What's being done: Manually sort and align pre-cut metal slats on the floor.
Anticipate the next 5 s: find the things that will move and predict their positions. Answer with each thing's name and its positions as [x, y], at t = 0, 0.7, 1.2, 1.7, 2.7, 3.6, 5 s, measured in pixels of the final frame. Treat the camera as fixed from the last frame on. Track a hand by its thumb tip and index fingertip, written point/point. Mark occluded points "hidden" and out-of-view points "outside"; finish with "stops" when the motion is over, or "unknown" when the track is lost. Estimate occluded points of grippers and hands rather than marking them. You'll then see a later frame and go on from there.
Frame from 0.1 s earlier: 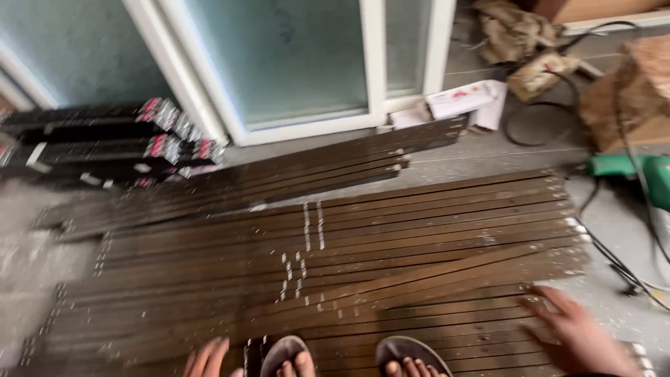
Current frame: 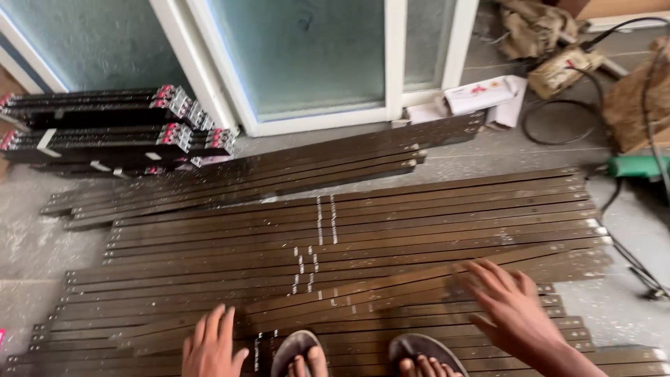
bundle of brown metal slats: [377, 293] [431, 283] [428, 285] [437, 285] [439, 285] [439, 286] [393, 269]
left hand: [244, 354]/[231, 308] [220, 310]/[181, 300] [203, 325]/[183, 308] [200, 321]/[192, 307] [200, 321]/[194, 307] [199, 318]/[193, 305] [379, 290]/[353, 258]
right hand: [472, 321]/[460, 274] [480, 296]/[488, 244] [472, 297]/[481, 245] [471, 296]/[475, 244] [471, 298]/[473, 245] [472, 298]/[479, 250] [452, 285]/[454, 241]

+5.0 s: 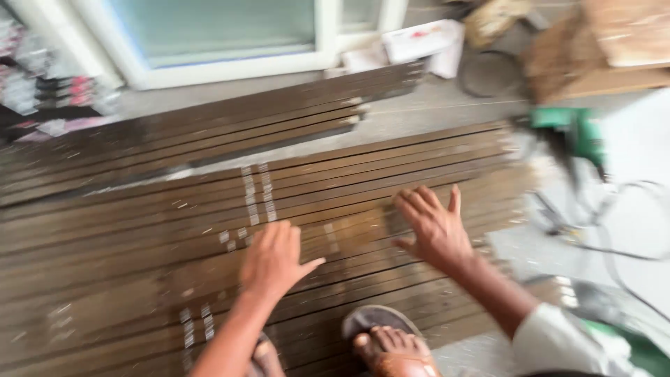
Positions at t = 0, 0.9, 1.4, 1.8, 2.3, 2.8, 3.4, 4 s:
green handheld circular saw: [597, 335] [615, 354] outside [626, 298] [465, 229] [427, 254] [434, 256] [417, 253]
left hand: [323, 263]/[291, 233] [299, 265]/[273, 235] [306, 261]/[279, 230] [310, 261]/[284, 224] [313, 268]/[278, 242] [316, 268]/[285, 234] [319, 268]/[285, 239] [317, 268]/[284, 242]
right hand: [399, 247]/[400, 202] outside outside unknown

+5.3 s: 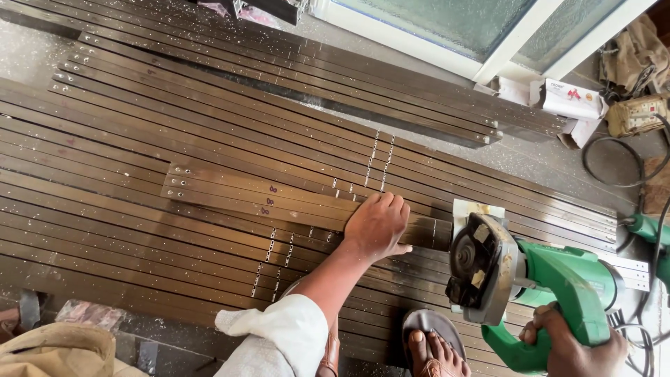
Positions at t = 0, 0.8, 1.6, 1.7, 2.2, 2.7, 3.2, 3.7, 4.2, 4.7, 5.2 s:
green handheld circular saw: [529, 281] [530, 275] [528, 256] [527, 253] [538, 244] [524, 273] [526, 267] [528, 268] [528, 266] [527, 261] [526, 253]
right hand: [543, 313]/[548, 297] [546, 306]/[543, 297] [547, 284]/[541, 286] [546, 280]/[538, 284] [567, 267]/[565, 273] [553, 304]/[554, 285] [545, 300]/[547, 289] [550, 300]/[551, 284] [549, 297]/[551, 283] [549, 289]/[550, 282] [551, 287]/[552, 275]

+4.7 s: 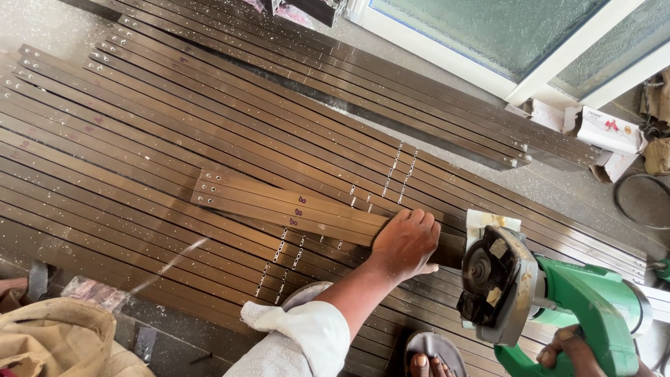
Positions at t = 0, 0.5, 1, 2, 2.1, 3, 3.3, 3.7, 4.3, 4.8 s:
green handheld circular saw: [549, 296] [550, 288] [549, 270] [546, 267] [547, 268] [545, 286] [544, 288] [545, 292] [544, 284] [544, 269]
right hand: [570, 330]/[572, 322] [574, 328]/[577, 316] [566, 306]/[563, 300] [575, 295]/[573, 286] [574, 295]/[570, 287] [579, 323]/[578, 305] [572, 323]/[578, 302] [573, 330]/[575, 314] [567, 320]/[571, 304] [569, 300]/[567, 286]

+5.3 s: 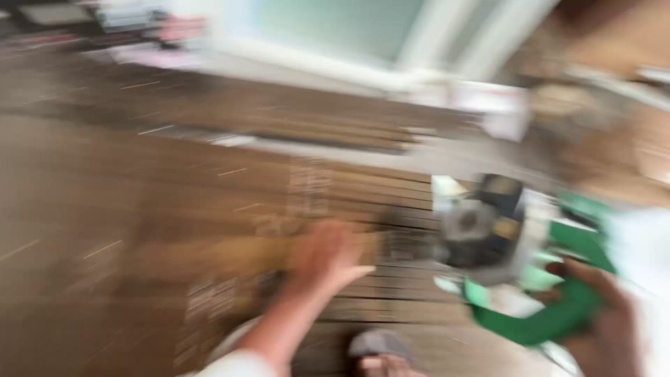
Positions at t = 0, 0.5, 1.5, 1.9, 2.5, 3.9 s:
bundle of brown metal slats: [396, 246] [381, 238] [389, 240] [392, 240] [398, 253] [397, 245]
green handheld circular saw: [523, 251] outside outside outside stops
left hand: [375, 268]/[357, 229] [363, 260]/[340, 230] unknown
right hand: [586, 267]/[569, 262] outside outside outside [517, 311]/[508, 277] [377, 368]/[382, 346]

